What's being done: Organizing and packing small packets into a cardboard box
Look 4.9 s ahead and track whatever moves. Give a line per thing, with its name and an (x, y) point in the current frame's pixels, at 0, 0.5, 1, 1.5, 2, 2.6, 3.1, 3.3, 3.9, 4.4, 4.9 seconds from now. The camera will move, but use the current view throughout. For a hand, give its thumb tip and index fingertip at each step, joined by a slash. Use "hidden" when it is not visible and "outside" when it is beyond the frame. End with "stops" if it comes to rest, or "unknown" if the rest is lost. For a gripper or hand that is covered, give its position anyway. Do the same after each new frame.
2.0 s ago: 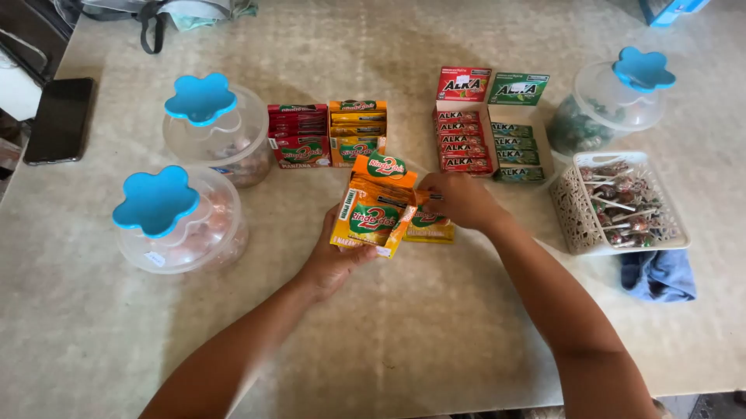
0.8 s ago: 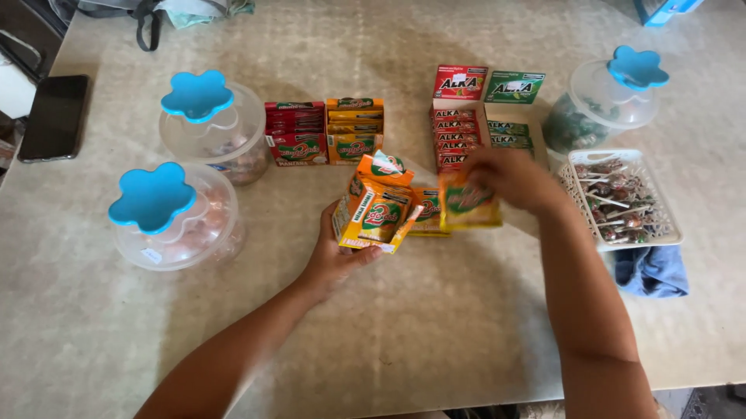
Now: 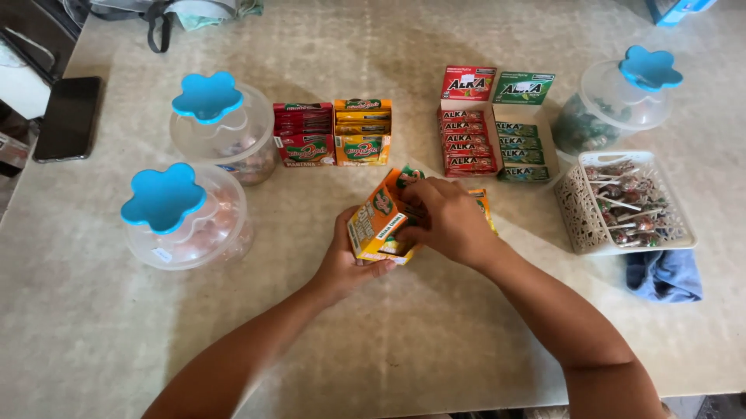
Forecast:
orange cardboard display box: (385, 219) (389, 215) (384, 208) (383, 209) (384, 214) (363, 193) (382, 211) (384, 220) (375, 203) (384, 209) (389, 219)
orange drink mix packet: (402, 230) (454, 169) (503, 213) (519, 221) stops
orange drink mix packet: hidden (396, 223) (388, 221) (389, 223) (396, 220) (435, 221) (434, 239) stops
orange drink mix packet: hidden hidden hidden hidden hidden (372, 197) (396, 219) (410, 230) (490, 214) (472, 227) (472, 227)
orange drink mix packet: hidden hidden hidden hidden hidden hidden hidden hidden (388, 204) (399, 214) (419, 214)
left hand: (390, 264)/(358, 205) (387, 260)/(356, 205) (385, 253)/(353, 202) (386, 256)/(356, 202) (387, 260)/(360, 207) (372, 236)/(333, 201) (386, 255)/(352, 206) (388, 264)/(361, 211) (381, 245)/(348, 202) (385, 253)/(353, 204) (392, 265)/(365, 209)
right hand: (400, 240)/(406, 196) (480, 160)/(480, 145) (502, 194)/(504, 189) (419, 210)/(419, 185) (405, 206)/(407, 197) (432, 209)/(427, 201) (430, 192)/(430, 170) (407, 220)/(406, 190) (486, 193)/(476, 186) (460, 169)/(462, 160) (416, 205)/(413, 196)

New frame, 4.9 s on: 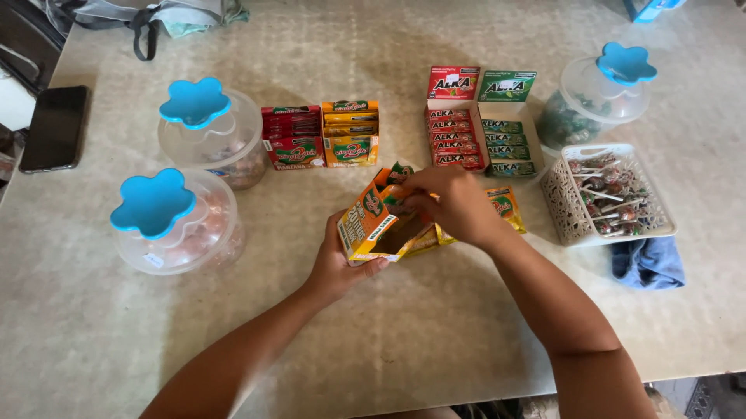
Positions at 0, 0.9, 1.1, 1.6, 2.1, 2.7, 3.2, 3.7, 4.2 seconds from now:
orange cardboard display box: (380, 218) (378, 213) (382, 217) (378, 220) (351, 193) (383, 219) (384, 221) (371, 206) (369, 203)
orange drink mix packet: (402, 209) (503, 214) (502, 215) (496, 217) stops
orange drink mix packet: hidden (393, 216) (394, 213) (396, 205) (431, 215) (421, 236) stops
orange drink mix packet: hidden hidden hidden hidden (352, 194) (401, 206) (424, 184) (458, 222) (449, 219)
left hand: (384, 263)/(355, 210) (382, 258)/(349, 207) (384, 261)/(353, 209) (385, 263)/(357, 211) (363, 231)/(325, 201) (384, 260)/(354, 210) (384, 264)/(357, 211) (380, 251)/(349, 204) (370, 244)/(351, 206)
right hand: (405, 203)/(401, 194) (494, 180)/(492, 167) (431, 209)/(428, 183) (400, 196)/(394, 189) (432, 200)/(426, 189) (415, 197)/(409, 176) (462, 160)/(457, 152) (460, 192)/(457, 190) (665, 206)/(685, 176)

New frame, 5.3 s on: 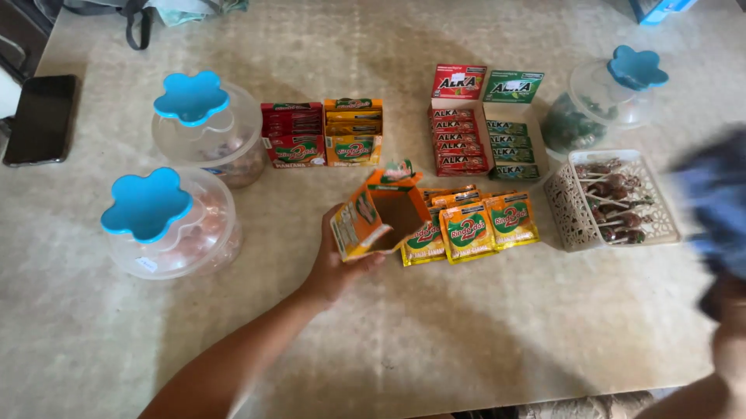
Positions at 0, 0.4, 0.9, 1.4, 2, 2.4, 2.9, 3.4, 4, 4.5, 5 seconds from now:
orange cardboard display box: (380, 218) (377, 252) (382, 262) (371, 269) (356, 250) (355, 204) (361, 207) stops
blue cloth: (717, 209) (415, 254) (406, 305) (385, 311) (446, 282) (537, 274) (689, 260) stops
orange drink mix packet: (466, 232) (466, 232) (466, 232) (466, 232) (466, 232) (466, 232) (466, 232) (456, 244) (460, 149) (458, 149) (419, 179)
left hand: (382, 259)/(348, 203) (385, 281)/(361, 226) (382, 276)/(363, 231) (371, 266)/(363, 234) (370, 266)/(360, 230) (374, 249)/(375, 231) (375, 249)/(371, 204) (377, 252)/(367, 205) (379, 239)/(365, 197) (375, 240)/(357, 200) (377, 240)/(354, 199)
right hand: (693, 282)/(691, 232) (430, 255)/(404, 239) (407, 254)/(418, 272) (399, 275)/(408, 281) (483, 277)/(449, 253) unknown

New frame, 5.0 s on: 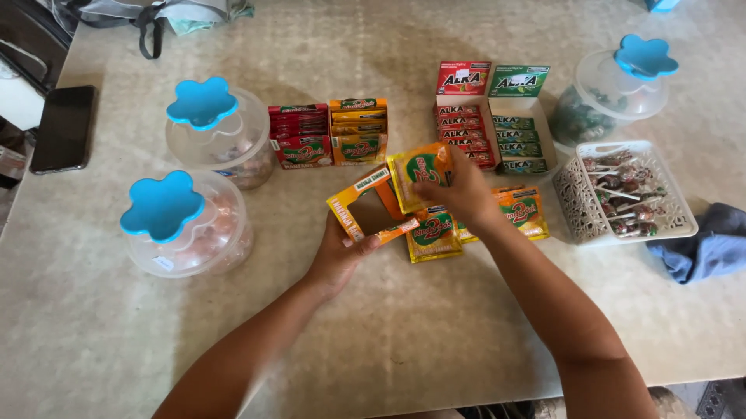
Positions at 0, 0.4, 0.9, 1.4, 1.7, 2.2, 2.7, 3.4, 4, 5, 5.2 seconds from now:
orange drink mix packet: (467, 230) (467, 230) (467, 230) (467, 230) (467, 230) (467, 230) (467, 230) (467, 230) (464, 223) (530, 99) (532, 112)
orange drink mix packet: (432, 234) (432, 234) (433, 236) (461, 183) (519, 99) (573, 100) (504, 121) (397, 197) (365, 205) (372, 203) (371, 202)
orange drink mix packet: (420, 176) (390, 196) (373, 202) (364, 199) (366, 198) (370, 201) (372, 204) (363, 210) hidden hidden hidden
left hand: (383, 238)/(360, 198) (385, 236)/(359, 197) (377, 236)/(350, 197) (371, 227)/(348, 196) (371, 230)/(350, 198) (371, 236)/(359, 203) (377, 234)/(354, 198) (379, 238)/(352, 199) (373, 231)/(347, 198) stops
right hand: (412, 186)/(425, 161) (407, 205)/(418, 161) (435, 240)/(428, 198) (480, 168)/(469, 162) (525, 117)/(522, 103) (571, 119)/(562, 83) (503, 130)/(500, 120) (400, 210)/(415, 147) (461, 229)/(453, 195) (532, 116)/(523, 106) (532, 135)/(522, 102)

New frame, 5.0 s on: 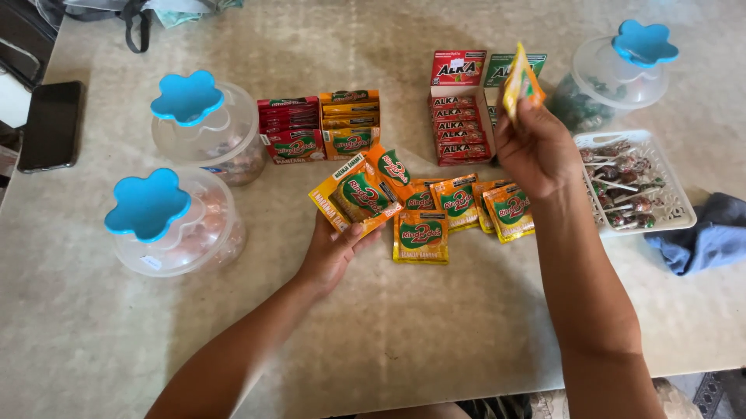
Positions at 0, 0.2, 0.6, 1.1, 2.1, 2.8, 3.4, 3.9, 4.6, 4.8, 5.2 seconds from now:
orange drink mix packet: (457, 201) (457, 201) (457, 201) (457, 201) (457, 201) (457, 201) (458, 199) (459, 198) (498, 121) (536, 86) (467, 124)
orange drink mix packet: (421, 236) (421, 236) (421, 236) (421, 236) (458, 167) (445, 143) (365, 190) (346, 190) (348, 196) (348, 198) (360, 203)
orange drink mix packet: (521, 84) (522, 96) (443, 144) (366, 191) (355, 193) (362, 196) hidden hidden hidden hidden hidden
left hand: (362, 225)/(343, 192) (362, 226)/(341, 191) (362, 226)/(340, 190) (365, 225)/(343, 190) (357, 216)/(343, 190) (363, 223)/(344, 190) (357, 218)/(342, 188) (338, 221)/(346, 192) (345, 222)/(353, 194) (343, 224)/(363, 200) (357, 233)/(358, 199)
right hand: (526, 102)/(517, 92) (525, 122)/(515, 87) (443, 156)/(460, 109) (402, 198)/(398, 157) (471, 168)/(464, 160) (435, 148)/(455, 108) (412, 193)/(396, 165) (463, 206)/(453, 173) (516, 112)/(506, 106) (548, 89)/(538, 68) (480, 142)/(459, 110)

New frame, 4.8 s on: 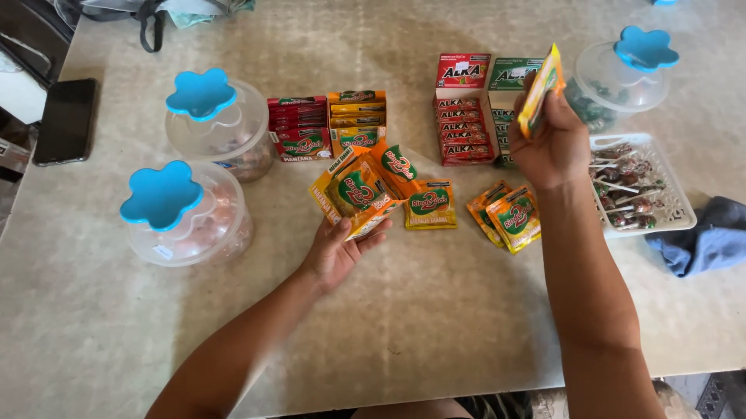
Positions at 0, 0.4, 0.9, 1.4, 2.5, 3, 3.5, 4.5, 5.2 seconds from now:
orange cardboard display box: (361, 190) (370, 196) (367, 203) (367, 196) (363, 190) (363, 189) (363, 191) (369, 204) (362, 191)
orange drink mix packet: (429, 204) (429, 204) (429, 204) (429, 204) (473, 142) (573, 82) (574, 122) (389, 199) (361, 192)
orange drink mix packet: (540, 91) (472, 125) (409, 174) (370, 196) (356, 192) (357, 192) (356, 194) hidden hidden
left hand: (348, 221)/(368, 199) (361, 231)/(363, 199) (367, 234)/(362, 198) (364, 230)/(360, 198) (354, 220)/(355, 196) (352, 220)/(366, 198) (352, 224)/(368, 200) (375, 236)/(362, 193) (356, 218)/(353, 195)
right hand: (551, 94)/(542, 74) (484, 143)/(464, 113) (398, 197)/(428, 126) (420, 203)/(404, 193) (488, 138)/(490, 126) (560, 106)/(551, 73) (551, 163)/(549, 90) (387, 202)/(392, 153) (493, 247)/(474, 197)

